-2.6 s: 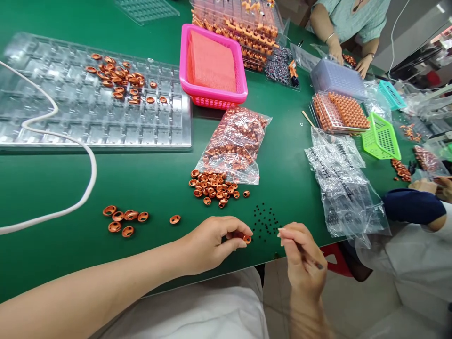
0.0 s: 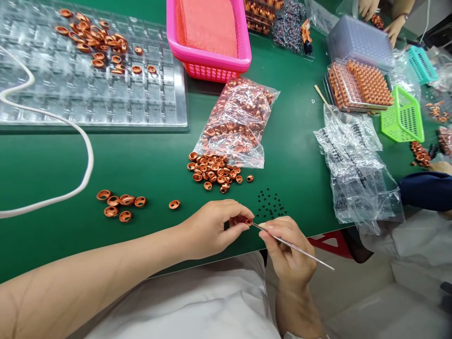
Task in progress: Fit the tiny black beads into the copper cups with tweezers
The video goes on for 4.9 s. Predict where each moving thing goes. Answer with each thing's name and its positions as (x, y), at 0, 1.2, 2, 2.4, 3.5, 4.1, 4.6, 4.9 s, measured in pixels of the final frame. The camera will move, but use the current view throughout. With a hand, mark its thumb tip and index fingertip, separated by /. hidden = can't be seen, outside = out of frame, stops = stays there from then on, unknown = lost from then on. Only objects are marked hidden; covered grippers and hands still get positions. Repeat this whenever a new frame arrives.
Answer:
metal tweezers: (293, 246) (292, 249) (293, 249) (293, 249) (266, 263) (263, 268) (260, 267) (259, 266)
copper cup: (249, 221) (248, 222) (248, 222) (247, 222) (251, 232) stops
left hand: (246, 223)/(253, 225) (246, 224)/(252, 224) (246, 224)/(253, 224) (246, 224)/(253, 223) (249, 232)/(256, 235) (247, 233)/(255, 239) stops
right hand: (263, 234)/(267, 232) (262, 236)/(266, 233) (262, 236)/(266, 232) (261, 236)/(265, 232) (259, 243)/(249, 238) (260, 249)/(248, 241) (262, 249)/(243, 242) (258, 246)/(242, 243)

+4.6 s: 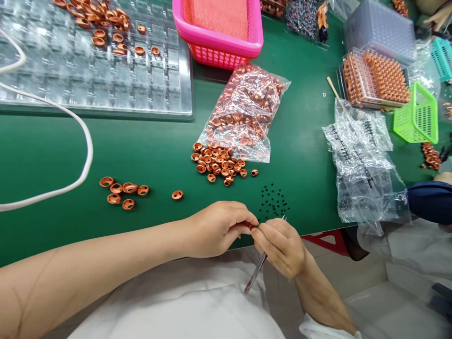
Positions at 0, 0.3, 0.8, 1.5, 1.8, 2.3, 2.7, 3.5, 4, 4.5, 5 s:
metal tweezers: (262, 261) (261, 260) (279, 259) (264, 255) (262, 257) (261, 254) (269, 250) (267, 246) (273, 249) (284, 251) (329, 229)
left hand: (249, 227)/(257, 233) (248, 226)/(256, 233) (250, 226)/(258, 232) (249, 227)/(258, 232) (249, 227)/(257, 233) (249, 229)/(256, 232) (227, 223)/(235, 224) (165, 192)/(176, 194) (208, 187)/(208, 185) (213, 185)/(211, 189) (241, 207)/(250, 207)
right hand: (264, 243)/(246, 236) (260, 241)/(244, 236) (262, 233)/(261, 232) (260, 238)/(252, 233) (261, 241)/(250, 233) (255, 235)/(249, 235) (259, 231)/(256, 236) (261, 230)/(258, 232) (267, 231)/(265, 234) (272, 239)/(275, 238) (336, 231)/(309, 219)

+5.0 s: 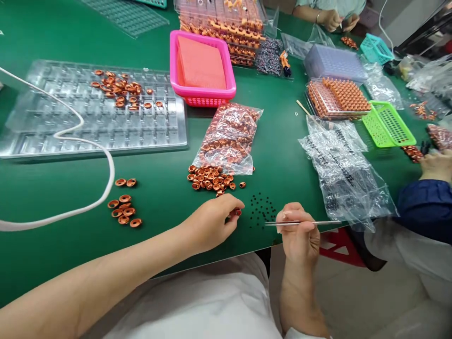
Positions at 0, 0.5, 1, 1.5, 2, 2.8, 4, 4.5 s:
metal tweezers: (302, 223) (288, 208) (279, 210) (280, 211) (277, 210) (278, 223) (269, 224) (270, 228)
right hand: (308, 224)/(285, 217) (274, 209)/(275, 202) (265, 208)/(265, 203) (266, 207)/(266, 204) (263, 208)/(263, 204) (260, 220)/(260, 215) (251, 220)/(246, 215) (253, 223)/(248, 216)

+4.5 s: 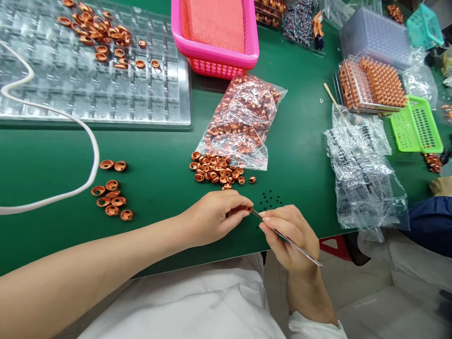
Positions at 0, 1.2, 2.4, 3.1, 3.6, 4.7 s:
metal tweezers: (287, 238) (285, 240) (312, 271) (278, 250) (304, 249) (300, 209)
copper cup: (249, 209) (246, 209) (252, 221) (186, 209) (193, 190) (193, 190)
left hand: (245, 210)/(253, 209) (242, 209)/(249, 214) (252, 224)/(258, 223) (175, 209)/(178, 217) (242, 193)/(237, 185) (246, 211)/(257, 212)
right hand: (264, 227)/(263, 223) (265, 229)/(261, 226) (294, 248)/(283, 242) (269, 235)/(267, 233) (291, 239)/(285, 231) (284, 207)/(286, 200)

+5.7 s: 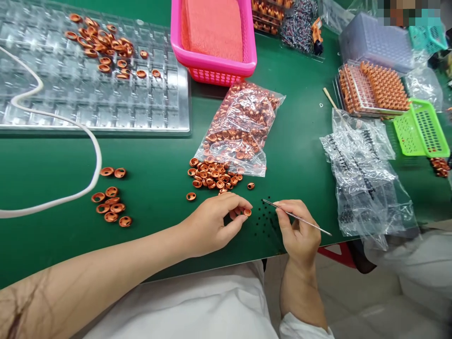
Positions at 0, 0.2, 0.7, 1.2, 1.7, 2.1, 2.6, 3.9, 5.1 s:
metal tweezers: (297, 218) (304, 222) (293, 243) (292, 243) (287, 248) (285, 249) (285, 252) (288, 249) (268, 271)
copper cup: (246, 213) (248, 213) (248, 216) (248, 216) (246, 215) (246, 214) (246, 215) (247, 215) (253, 238)
left hand: (244, 214)/(251, 214) (243, 215)/(252, 214) (244, 217)/(255, 218) (243, 217)/(254, 219) (243, 216)/(252, 217) (244, 214)/(252, 215) (242, 214)/(251, 216) (244, 214)/(252, 216) (251, 239)/(260, 244)
right hand: (279, 212)/(280, 208) (283, 215)/(286, 213) (270, 232)/(273, 231) (267, 232)/(268, 231) (265, 236)/(263, 234) (264, 235)/(260, 234) (263, 236)/(260, 234) (267, 237)/(269, 235) (260, 251)/(250, 248)

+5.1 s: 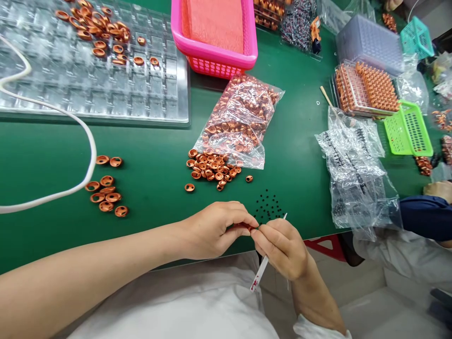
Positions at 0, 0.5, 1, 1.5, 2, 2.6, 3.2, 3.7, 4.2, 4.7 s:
metal tweezers: (266, 260) (266, 264) (265, 259) (290, 258) (265, 257) (256, 247) (270, 243) (274, 247) (272, 247) (279, 247)
copper cup: (251, 229) (252, 230) (250, 230) (254, 230) (251, 230) (248, 228) (183, 204) hidden hidden hidden
left hand: (249, 229)/(259, 234) (249, 230)/(258, 235) (248, 231)/(256, 237) (253, 230)/(259, 233) (250, 231)/(257, 235) (243, 231)/(251, 235) (187, 204)/(191, 191) (141, 181)/(154, 175) (205, 183)/(208, 158) (215, 192)/(227, 167)
right hand: (258, 241)/(248, 238) (259, 244)/(249, 238) (254, 240)/(250, 244) (264, 233)/(265, 235) (256, 241)/(250, 237) (255, 235)/(250, 240) (261, 230)/(261, 235) (265, 232)/(266, 237) (263, 232)/(264, 238) (269, 236)/(271, 238)

